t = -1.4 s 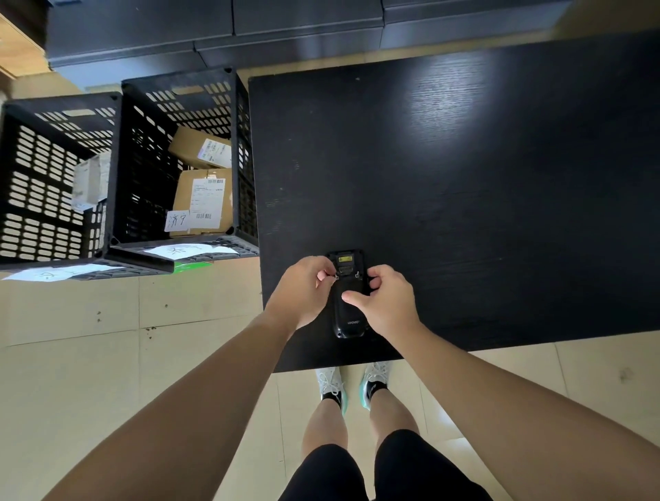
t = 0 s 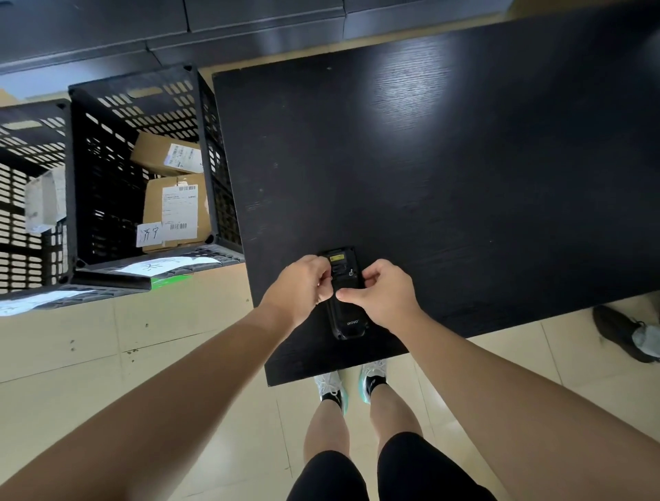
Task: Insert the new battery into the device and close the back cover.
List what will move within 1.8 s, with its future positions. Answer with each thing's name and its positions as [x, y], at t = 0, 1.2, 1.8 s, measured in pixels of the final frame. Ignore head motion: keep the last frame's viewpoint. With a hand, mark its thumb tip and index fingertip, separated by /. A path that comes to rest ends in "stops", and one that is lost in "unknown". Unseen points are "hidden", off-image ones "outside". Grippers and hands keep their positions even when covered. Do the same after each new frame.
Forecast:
left hand: [320, 283]/[321, 287] [344, 289]/[314, 261] [344, 289]/[315, 265]
right hand: [336, 293]/[360, 279] [359, 271]/[360, 274] [358, 269]/[365, 270]

